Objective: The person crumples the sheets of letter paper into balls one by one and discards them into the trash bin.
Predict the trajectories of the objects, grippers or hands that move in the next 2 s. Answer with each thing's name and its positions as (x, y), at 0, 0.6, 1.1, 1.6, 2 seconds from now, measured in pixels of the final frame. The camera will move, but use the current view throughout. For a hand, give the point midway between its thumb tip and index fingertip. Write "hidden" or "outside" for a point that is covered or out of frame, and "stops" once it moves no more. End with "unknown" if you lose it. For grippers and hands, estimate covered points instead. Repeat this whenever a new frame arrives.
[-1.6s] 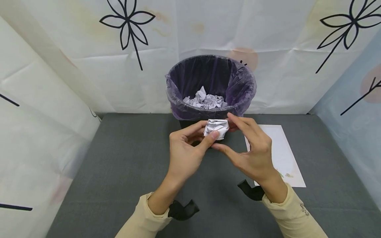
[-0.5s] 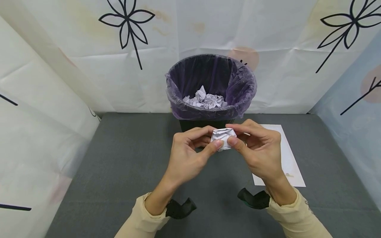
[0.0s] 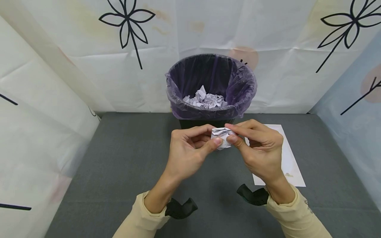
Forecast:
crumpled white paper ball: (223, 138) (222, 138) (224, 141) (218, 124) (217, 81)
left hand: (220, 136) (217, 136) (222, 140) (215, 124) (211, 81)
right hand: (227, 132) (220, 139) (225, 141) (222, 125) (225, 82)

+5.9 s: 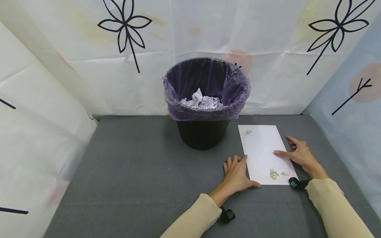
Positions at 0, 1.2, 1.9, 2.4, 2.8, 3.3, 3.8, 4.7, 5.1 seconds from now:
white letter paper with green plant print: (267, 153) (269, 154) (271, 142) (263, 145) (248, 149) (238, 141) (232, 138) (222, 143) (225, 142)
left hand: (254, 171) (255, 171) (245, 159) (228, 152) (214, 150) (194, 142) (184, 138) (191, 142) (201, 147)
right hand: (282, 144) (284, 142) (294, 135) (300, 135) (281, 144) (275, 140) (277, 146) (244, 148) (240, 143)

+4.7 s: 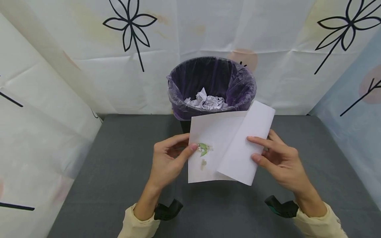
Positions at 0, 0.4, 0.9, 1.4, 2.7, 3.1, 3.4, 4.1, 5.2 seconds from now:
white letter paper with green plant print: (229, 143) (233, 144) (232, 146) (229, 148) (225, 156) (219, 150) (221, 151) (223, 149) (221, 146)
left hand: (196, 142) (206, 147) (219, 144) (218, 144) (214, 151) (205, 148) (207, 149) (211, 151) (212, 143)
right hand: (250, 149) (246, 144) (243, 142) (246, 140) (237, 149) (241, 164) (239, 162) (237, 153) (237, 147)

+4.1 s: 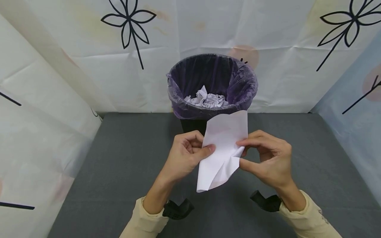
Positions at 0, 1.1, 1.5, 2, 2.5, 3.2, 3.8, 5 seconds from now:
white letter paper with green plant print: (224, 148) (222, 144) (225, 144) (232, 135) (233, 134) (230, 131) (228, 129) (222, 145)
left hand: (211, 150) (213, 141) (215, 143) (219, 148) (221, 164) (222, 151) (216, 136) (217, 142)
right hand: (238, 152) (238, 146) (235, 151) (241, 135) (239, 135) (236, 135) (241, 128) (231, 147)

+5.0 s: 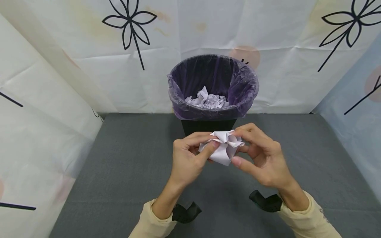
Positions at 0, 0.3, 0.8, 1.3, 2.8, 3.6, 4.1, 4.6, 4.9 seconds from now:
white letter paper with green plant print: (223, 146) (222, 145) (220, 139) (219, 140) (223, 139) (216, 141) (216, 141) (224, 149) (225, 152)
left hand: (218, 143) (218, 142) (217, 135) (219, 138) (220, 134) (216, 135) (217, 134) (218, 147) (220, 151)
right hand: (231, 148) (227, 151) (226, 146) (226, 150) (230, 143) (221, 143) (225, 143) (237, 144) (236, 150)

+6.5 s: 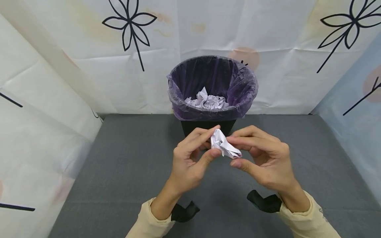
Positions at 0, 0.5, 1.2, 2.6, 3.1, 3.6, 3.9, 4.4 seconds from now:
white letter paper with green plant print: (224, 144) (222, 142) (218, 136) (222, 130) (220, 135) (223, 134) (223, 133) (220, 129)
left hand: (219, 139) (215, 139) (211, 133) (215, 123) (212, 124) (214, 126) (215, 125) (218, 127)
right hand: (231, 152) (227, 151) (222, 145) (224, 141) (222, 145) (225, 145) (227, 143) (227, 132)

